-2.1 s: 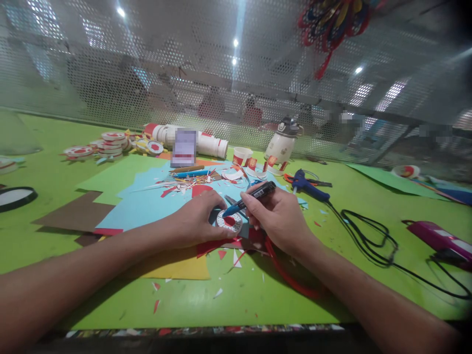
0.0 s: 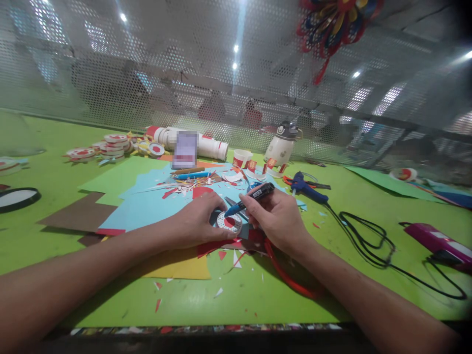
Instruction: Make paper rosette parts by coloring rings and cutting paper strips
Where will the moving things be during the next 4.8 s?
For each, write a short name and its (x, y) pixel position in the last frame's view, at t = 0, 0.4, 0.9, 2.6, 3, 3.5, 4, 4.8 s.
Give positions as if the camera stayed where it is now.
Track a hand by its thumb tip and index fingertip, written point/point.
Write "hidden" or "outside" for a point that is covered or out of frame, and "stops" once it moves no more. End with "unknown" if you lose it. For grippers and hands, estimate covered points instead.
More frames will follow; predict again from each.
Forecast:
black marker with blue tip: (249, 200) (246, 199) (244, 199) (249, 202) (258, 194) (252, 199) (249, 199) (247, 202)
right hand: (242, 198)/(250, 210) (237, 200)/(243, 209) (237, 198)/(240, 204) (238, 207)/(238, 209) (248, 192)/(253, 199) (244, 196)/(254, 213) (240, 198)/(250, 212) (238, 204)/(241, 213)

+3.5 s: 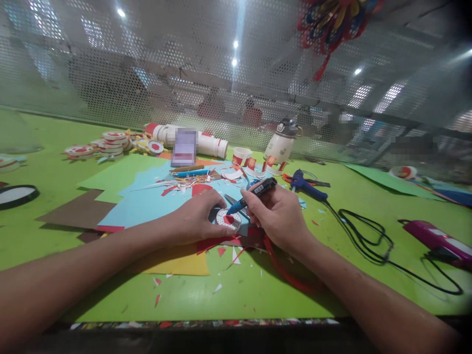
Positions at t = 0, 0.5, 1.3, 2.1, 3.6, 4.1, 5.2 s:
right hand: (243, 193)/(254, 210) (240, 195)/(250, 209) (237, 200)/(240, 209) (243, 192)/(254, 209) (236, 194)/(247, 207) (247, 184)/(254, 202) (241, 193)/(251, 209)

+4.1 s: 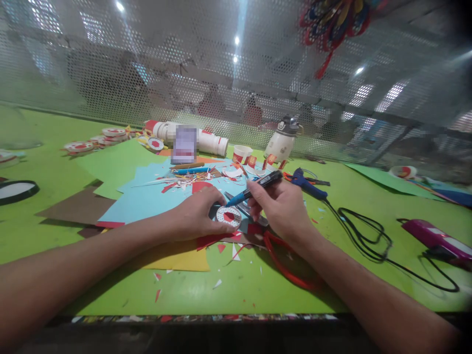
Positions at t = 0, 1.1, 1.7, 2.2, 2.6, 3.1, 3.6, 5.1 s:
black marker with blue tip: (254, 189) (251, 193) (251, 193) (249, 191) (249, 192) (258, 188) (250, 193) (295, 161)
right hand: (247, 181)/(254, 200) (242, 190)/(251, 206) (242, 188)/(252, 206) (241, 184)/(251, 200) (239, 185)/(250, 200) (249, 181)/(259, 197) (241, 188)/(251, 202) (289, 153)/(288, 168)

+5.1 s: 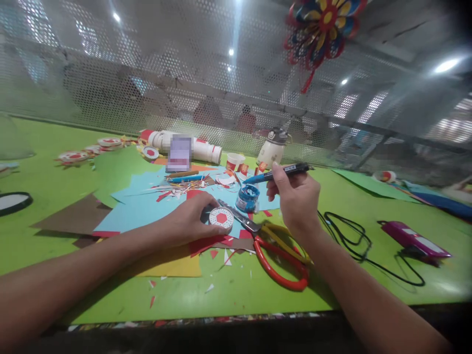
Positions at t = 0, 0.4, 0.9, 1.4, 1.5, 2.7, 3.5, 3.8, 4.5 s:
black marker with blue tip: (277, 174) (280, 174) (265, 181) (264, 186) stops
white paper rosette with red center: (221, 219) (223, 211) (222, 208) (220, 206) (220, 207) (241, 221) (225, 236) (223, 238) (217, 244)
left hand: (226, 230)/(217, 211) (225, 222)/(220, 202) (223, 219)/(220, 199) (222, 216)/(220, 195) (222, 216)/(220, 192) (232, 239)/(243, 206) (235, 230)/(235, 209) (225, 234)/(233, 208) (218, 270)/(236, 226)
right hand: (273, 166)/(273, 178) (276, 164)/(278, 179) (258, 176)/(264, 191) (270, 167)/(266, 181) (281, 159)/(276, 175) (239, 188)/(246, 211) (233, 201)/(228, 199) (235, 201)/(230, 198) (259, 179)/(251, 195)

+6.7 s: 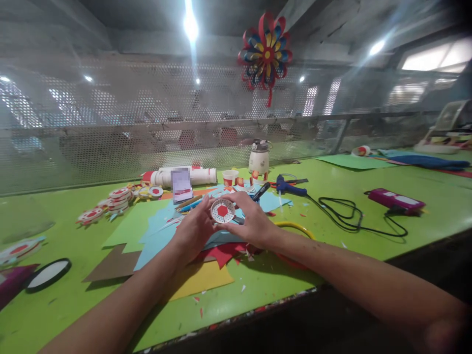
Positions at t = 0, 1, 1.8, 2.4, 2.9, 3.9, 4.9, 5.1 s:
white paper rosette with red center: (223, 210) (227, 210) (225, 209) (223, 212) (220, 207) (224, 219) (225, 232) (226, 230)
left hand: (213, 196)/(229, 198) (236, 224)/(234, 199) (236, 224)/(228, 198) (235, 218)/(226, 200) (231, 213)/(223, 199) (235, 220)/(227, 218) (230, 240)/(226, 224) (233, 237)/(227, 225)
right hand: (220, 226)/(219, 200) (225, 223)/(223, 199) (232, 222)/(223, 198) (232, 222)/(224, 215) (230, 226)/(228, 235) (320, 196)/(332, 205) (268, 199)/(260, 186) (272, 200)/(262, 185)

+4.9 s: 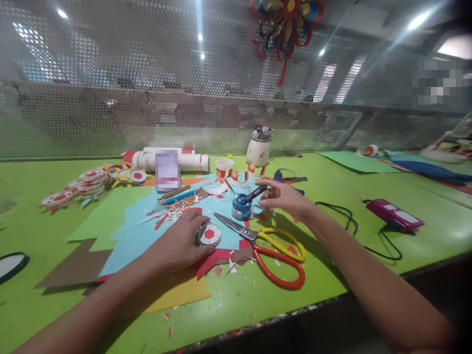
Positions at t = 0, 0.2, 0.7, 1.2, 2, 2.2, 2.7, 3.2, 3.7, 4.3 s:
right hand: (261, 204)/(254, 186) (265, 204)/(257, 185) (280, 181)/(279, 175) (279, 182)/(278, 175) (277, 181)/(277, 175) (277, 181)/(276, 176) (276, 183)/(275, 178) (277, 182)/(276, 178) (285, 177)/(285, 171) (283, 179)/(283, 172)

